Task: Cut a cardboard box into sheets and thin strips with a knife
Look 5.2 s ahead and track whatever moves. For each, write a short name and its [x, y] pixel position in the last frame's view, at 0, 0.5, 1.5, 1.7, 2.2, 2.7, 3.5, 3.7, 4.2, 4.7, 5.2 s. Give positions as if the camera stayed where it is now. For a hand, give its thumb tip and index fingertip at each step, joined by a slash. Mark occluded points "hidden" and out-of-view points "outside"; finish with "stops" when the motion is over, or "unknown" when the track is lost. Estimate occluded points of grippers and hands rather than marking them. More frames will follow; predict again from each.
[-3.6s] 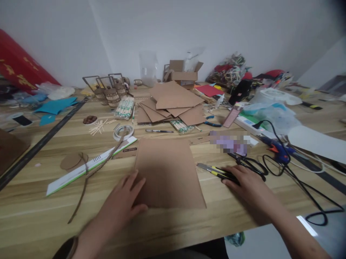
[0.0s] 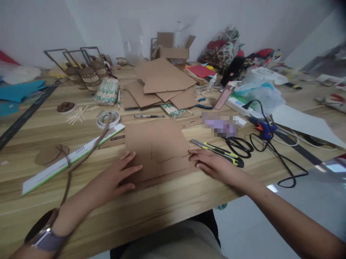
notched cardboard piece: [158, 168] [158, 169] [160, 170] [161, 170] [160, 169] [162, 167] [167, 167] stops
yellow and black utility knife: [219, 153] [219, 153] [219, 153] [219, 153] [219, 153] [219, 153] [217, 145] [202, 154] [200, 159] stops
left hand: [134, 184]/[141, 168] [126, 188]/[138, 169] [128, 187]/[140, 171] [128, 187]/[140, 172] [131, 186]/[140, 172] [144, 172]/[164, 171] [145, 167]/[167, 174] [143, 177]/[168, 173] [144, 183]/[168, 173] [143, 184]/[167, 173] [142, 175]/[167, 173]
right hand: [197, 164]/[190, 163] [198, 165]/[191, 162] [199, 166]/[193, 164] [199, 167]/[194, 164] [199, 166]/[194, 164] [199, 167]/[193, 165] [212, 151]/[215, 149] [199, 161]/[199, 159] [195, 168]/[195, 165] [196, 167]/[194, 164] [196, 168]/[191, 161]

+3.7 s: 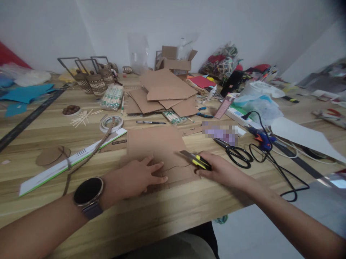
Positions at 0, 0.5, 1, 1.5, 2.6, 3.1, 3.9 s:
yellow and black utility knife: [201, 163] [199, 167] [199, 168] [200, 168] [180, 143] [181, 143] [184, 143]
black and clear pen: [151, 122] [151, 122] [151, 122] [151, 122] [151, 122] [146, 120] [203, 188]
left hand: [142, 184]/[167, 180] [142, 190]/[168, 181] [142, 190]/[166, 180] [140, 181]/[166, 181] [146, 182]/[173, 179] [152, 177]/[172, 180] [146, 179]/[174, 178]
right hand: [198, 169]/[199, 167] [195, 176]/[195, 174] [195, 176]/[193, 172] [196, 177]/[190, 169] [173, 147]/[174, 140] [144, 129]/[145, 123] [183, 183]/[185, 189]

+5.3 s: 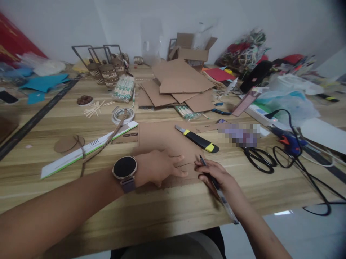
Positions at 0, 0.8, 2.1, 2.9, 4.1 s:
black and clear pen: [217, 188] [218, 189] [223, 190] [223, 192] [221, 192]
left hand: [157, 184]/[188, 176] [158, 184]/[188, 176] [161, 177]/[187, 176] [162, 178]/[186, 176] [163, 178]/[186, 176]

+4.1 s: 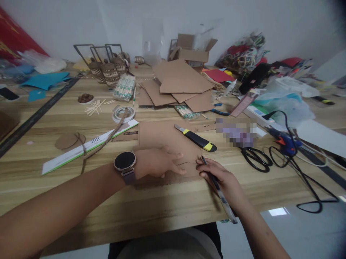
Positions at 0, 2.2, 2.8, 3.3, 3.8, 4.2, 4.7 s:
black and clear pen: [218, 189] [257, 182] [203, 196] [241, 184] [225, 196] [229, 194] [174, 199]
left hand: [162, 176]/[184, 174] [161, 164]/[194, 172] unknown
right hand: [202, 173]/[197, 172] [227, 173]/[229, 179] [180, 186]/[181, 189] [213, 176]/[214, 181] [204, 174]/[199, 170] [202, 171]/[197, 166] [149, 192]/[148, 193]

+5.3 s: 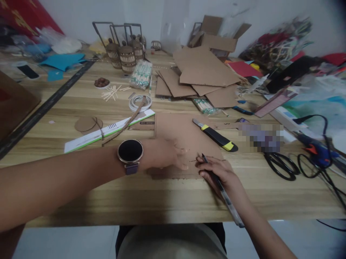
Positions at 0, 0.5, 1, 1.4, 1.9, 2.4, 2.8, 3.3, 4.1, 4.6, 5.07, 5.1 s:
notched cardboard piece: [189, 168] [189, 168] [189, 168] [189, 168] [189, 168] [189, 168] [189, 168] [189, 168] [189, 168] [186, 162] [184, 150] [184, 149]
black and clear pen: [222, 190] [219, 190] [219, 190] [213, 215] [183, 197] [195, 196] [233, 208] [183, 187] [295, 192] [199, 123] [196, 114] [196, 114]
left hand: [164, 162]/[185, 170] [163, 161]/[185, 170] [163, 161]/[185, 170] [163, 162]/[185, 170] [173, 162]/[183, 170] [168, 162]/[184, 170] [162, 162]/[185, 169] [176, 164]/[183, 170] [161, 161]/[184, 169] [187, 171]/[187, 169] [184, 155]/[187, 156] [185, 157]/[188, 157]
right hand: [201, 170]/[196, 169] [201, 172]/[195, 170] [202, 172]/[195, 169] [183, 188]/[175, 182] [162, 181]/[159, 182] [173, 179]/[171, 182] [198, 184]/[197, 184] [161, 178]/[161, 182] [249, 177]/[250, 184] [203, 126]/[207, 125] [207, 138]/[210, 131] [209, 137]/[211, 132]

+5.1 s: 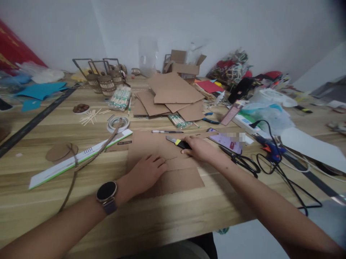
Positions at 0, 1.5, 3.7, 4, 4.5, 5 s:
notched cardboard piece: [163, 163] [160, 157] stops
yellow and black utility knife: [184, 145] [185, 176] [192, 173] [199, 175] [202, 175] [214, 176]
left hand: [161, 172]/[165, 172] [157, 162]/[157, 149] stops
right hand: [183, 150]/[185, 144] [173, 180]/[169, 177] [174, 178]/[168, 185] [181, 176]/[175, 182] [187, 172]/[179, 179] [195, 174]/[187, 179]

